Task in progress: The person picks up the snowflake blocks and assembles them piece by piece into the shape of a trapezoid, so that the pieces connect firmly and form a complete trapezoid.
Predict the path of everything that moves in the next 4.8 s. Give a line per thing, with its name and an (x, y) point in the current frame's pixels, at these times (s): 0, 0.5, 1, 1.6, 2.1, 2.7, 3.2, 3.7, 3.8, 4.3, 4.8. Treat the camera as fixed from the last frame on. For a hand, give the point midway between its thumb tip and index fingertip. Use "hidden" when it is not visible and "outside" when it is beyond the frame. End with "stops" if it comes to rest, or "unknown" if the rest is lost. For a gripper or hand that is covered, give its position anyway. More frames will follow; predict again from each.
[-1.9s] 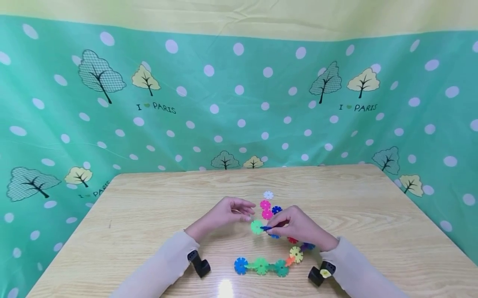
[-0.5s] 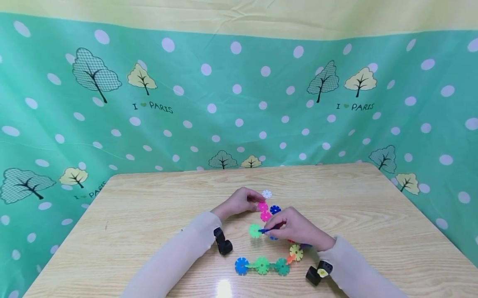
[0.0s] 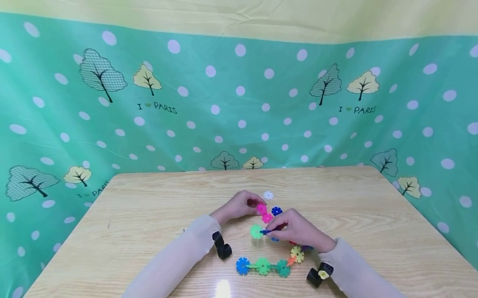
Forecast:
pink snowflake block: (261, 209) (253, 214) (247, 218) (247, 221) (248, 221) (248, 223) (247, 223) (248, 223) (249, 224) (253, 225) (257, 221)
left hand: (261, 211) (253, 214) (244, 219) (244, 223) (245, 225) (245, 227) (245, 227) (246, 227) (247, 227) (250, 229) (248, 220)

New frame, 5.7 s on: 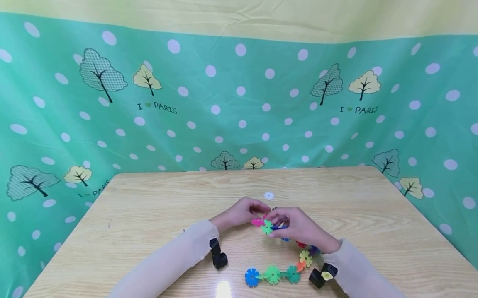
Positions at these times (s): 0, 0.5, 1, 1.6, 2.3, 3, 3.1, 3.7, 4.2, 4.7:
pink snowflake block: hidden hidden (257, 215) (241, 215) (246, 212) (249, 213) (249, 213) (253, 217) (256, 219) (258, 221)
left hand: (265, 217) (266, 220) (255, 216) (237, 216) (243, 211) (246, 211) (246, 211) (249, 216) (253, 219) (255, 219)

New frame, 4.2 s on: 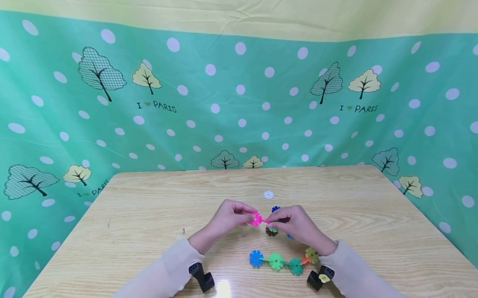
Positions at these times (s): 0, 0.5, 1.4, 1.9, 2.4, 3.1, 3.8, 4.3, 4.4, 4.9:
pink snowflake block: (266, 221) (267, 222) (267, 220) (272, 219) (279, 210) (280, 209) (278, 210) (274, 210) stops
pink snowflake block: (256, 219) (258, 220) (258, 218) (263, 216) (271, 207) (273, 205) (271, 206) (268, 206) stops
brown snowflake block: (272, 231) (272, 231) (272, 231) (272, 231) (272, 231) (272, 230) (253, 219) (256, 213) stops
left hand: (253, 218) (255, 218) (255, 214) (251, 213) (262, 226) (270, 232) (252, 223) (253, 213) stops
right hand: (264, 225) (265, 227) (266, 226) (272, 224) (279, 216) (280, 214) (277, 215) (273, 215) (273, 215) (270, 212)

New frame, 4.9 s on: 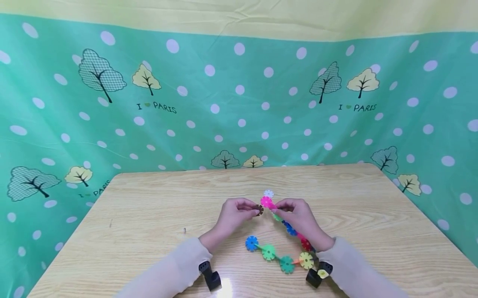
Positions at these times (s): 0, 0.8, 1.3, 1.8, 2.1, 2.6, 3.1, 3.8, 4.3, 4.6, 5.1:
multicolored chain of snowflake blocks: (306, 260) (292, 258) (288, 265) (256, 269) (244, 267) (237, 270) (234, 271) (233, 276) stops
pink snowflake block: (272, 207) (268, 211) (270, 213) (264, 216) (262, 218) (261, 222) (260, 224) (265, 235) (268, 238) stops
pink snowflake block: (267, 202) (265, 203) (267, 206) (266, 207) (266, 210) (266, 215) (265, 217) (271, 229) (274, 232) stops
brown snowflake block: (258, 209) (258, 208) (259, 211) (257, 210) (257, 211) (256, 216) (257, 218) (261, 228) (264, 231) stops
left hand: (255, 212) (256, 212) (257, 214) (256, 214) (255, 215) (255, 219) (256, 221) (253, 222) (250, 202) (256, 194) (264, 189)
right hand: (270, 211) (268, 205) (269, 209) (266, 209) (266, 214) (266, 219) (265, 222) (267, 229) (269, 232) stops

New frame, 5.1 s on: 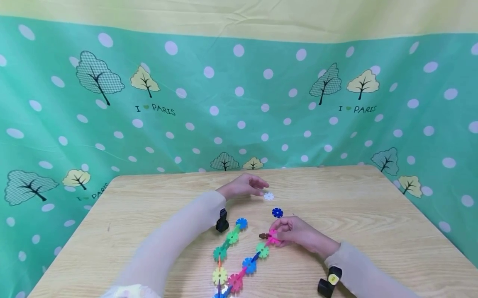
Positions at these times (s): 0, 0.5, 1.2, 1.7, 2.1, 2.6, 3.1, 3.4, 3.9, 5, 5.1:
pink snowflake block: (274, 238) (274, 238) (274, 237) (273, 236) (273, 235) (271, 232) (270, 229) stops
brown snowflake block: (264, 236) (264, 236) (264, 234) (264, 234) (264, 233) (262, 230) (260, 227) stops
white snowflake block: (268, 196) (268, 196) (260, 198) (247, 204) (239, 206) (240, 212) (247, 225) (249, 225) (251, 225) stops
left hand: (264, 192) (268, 196) (260, 201) (247, 207) (239, 209) (238, 214) (246, 227) (248, 228) (251, 228) stops
right hand: (270, 237) (270, 237) (270, 236) (269, 235) (269, 234) (268, 231) stops

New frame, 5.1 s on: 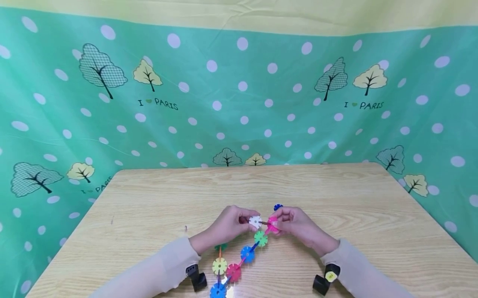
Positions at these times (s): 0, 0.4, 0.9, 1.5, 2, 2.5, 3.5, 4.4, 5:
multicolored chain of snowflake blocks: (234, 272) (235, 272) (235, 269) (233, 271) (236, 271) (239, 276) (242, 276) (244, 280) (247, 284)
pink snowflake block: (267, 232) (267, 231) (267, 230) (268, 233) (273, 237) (277, 244) stops
pink snowflake block: (273, 224) (273, 225) (273, 224) (275, 226) (280, 233) (284, 241) stops
brown snowflake block: (264, 223) (264, 222) (265, 221) (265, 225) (270, 227) (274, 234) stops
white snowflake block: (255, 222) (255, 222) (256, 220) (258, 223) (261, 225) (266, 233) stops
left hand: (257, 225) (257, 224) (256, 223) (258, 226) (255, 224) (254, 209) (277, 209) (278, 212) (277, 214)
right hand: (270, 226) (270, 225) (269, 223) (266, 229) (270, 232) (275, 238) stops

